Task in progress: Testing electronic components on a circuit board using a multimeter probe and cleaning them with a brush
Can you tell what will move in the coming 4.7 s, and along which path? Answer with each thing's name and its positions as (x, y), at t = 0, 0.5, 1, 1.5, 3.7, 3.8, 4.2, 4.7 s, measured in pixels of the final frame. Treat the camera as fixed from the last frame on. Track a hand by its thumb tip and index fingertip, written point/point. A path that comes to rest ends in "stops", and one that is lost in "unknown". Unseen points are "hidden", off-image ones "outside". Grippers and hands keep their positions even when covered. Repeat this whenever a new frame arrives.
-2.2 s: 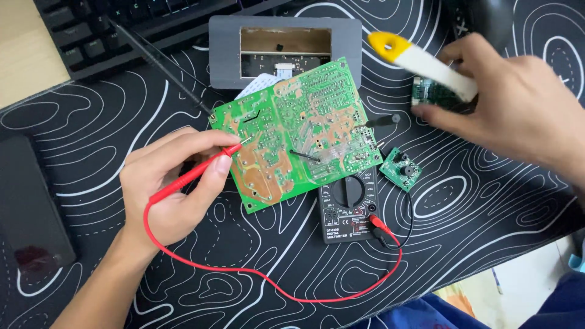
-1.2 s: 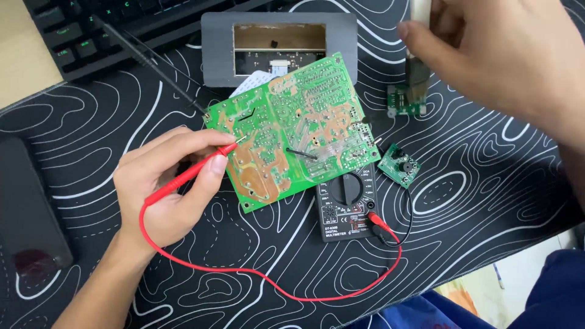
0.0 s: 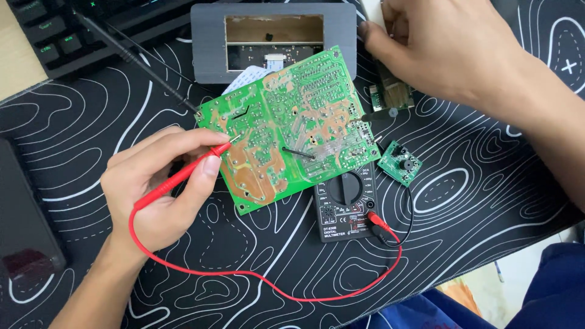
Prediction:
right hand: (374, 28)/(416, 50) (381, 29)/(409, 45) (374, 26)/(407, 40) (393, 97)/(415, 89) unknown

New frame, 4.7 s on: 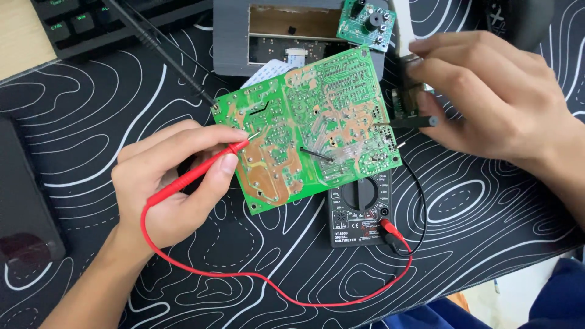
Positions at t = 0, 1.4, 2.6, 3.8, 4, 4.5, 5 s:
red multimeter probe: (197, 172) (199, 172) (208, 172) (211, 173) (205, 171) (224, 174) (232, 180)
left hand: (231, 150)/(240, 138) (232, 152)/(244, 140) (240, 158)/(253, 141) (246, 160)/(247, 139) (244, 158)/(236, 141) (256, 167)/(255, 152) (261, 173)/(263, 159)
right hand: (422, 84)/(415, 69) (394, 180)/(376, 73) (390, 181)/(373, 76) stops

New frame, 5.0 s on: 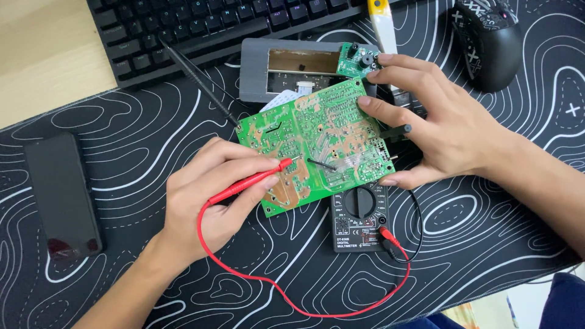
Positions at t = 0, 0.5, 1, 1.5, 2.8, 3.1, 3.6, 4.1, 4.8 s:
red multimeter probe: (250, 181) (253, 183) (253, 187) (250, 186) (217, 163) (213, 163) (216, 158) (211, 159) (223, 164)
left hand: (274, 177)/(275, 165) (276, 179)/(276, 167) (277, 179)/(275, 168) (276, 179)/(275, 170) (242, 149)/(239, 146) (236, 147)/(234, 144) (238, 144)/(236, 140) (233, 145)/(231, 143) (247, 151)/(246, 146)

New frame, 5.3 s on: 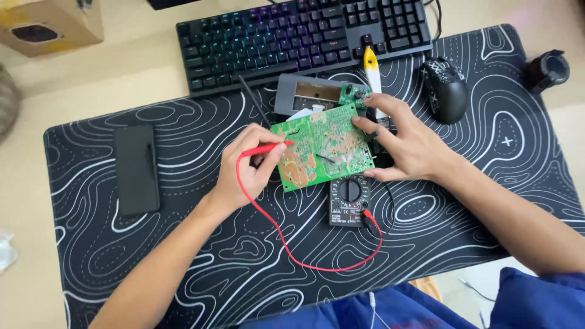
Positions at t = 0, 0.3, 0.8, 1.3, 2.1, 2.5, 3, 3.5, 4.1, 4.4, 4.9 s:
red multimeter probe: (266, 148) (263, 144) (267, 148) (278, 159) (275, 158) (277, 159) (275, 157) stops
left hand: (283, 145)/(282, 144) (280, 140)/(279, 138) (281, 147)/(281, 145) (292, 158)/(293, 154) (291, 158)/(290, 153) (291, 156)/(291, 152) (292, 153)/(293, 149) (293, 155)/(293, 151) (289, 151)/(289, 149) stops

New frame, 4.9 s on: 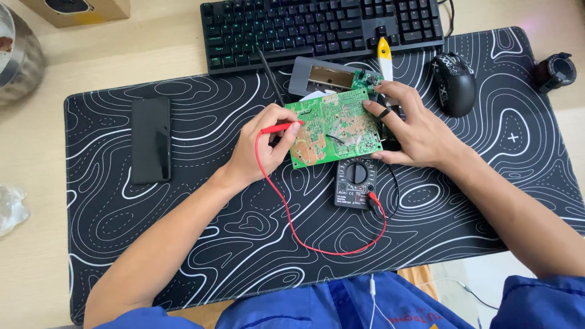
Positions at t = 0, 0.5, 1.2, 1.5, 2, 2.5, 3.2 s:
red multimeter probe: (282, 127) (277, 128) (264, 126) (268, 126) (268, 122) (273, 127) (273, 127)
left hand: (298, 122)/(297, 122) (298, 123)/(295, 124) (284, 122)/(281, 126) (287, 122)/(285, 124) (285, 115)/(288, 118) (292, 120)/(294, 122) (291, 121)/(294, 121)

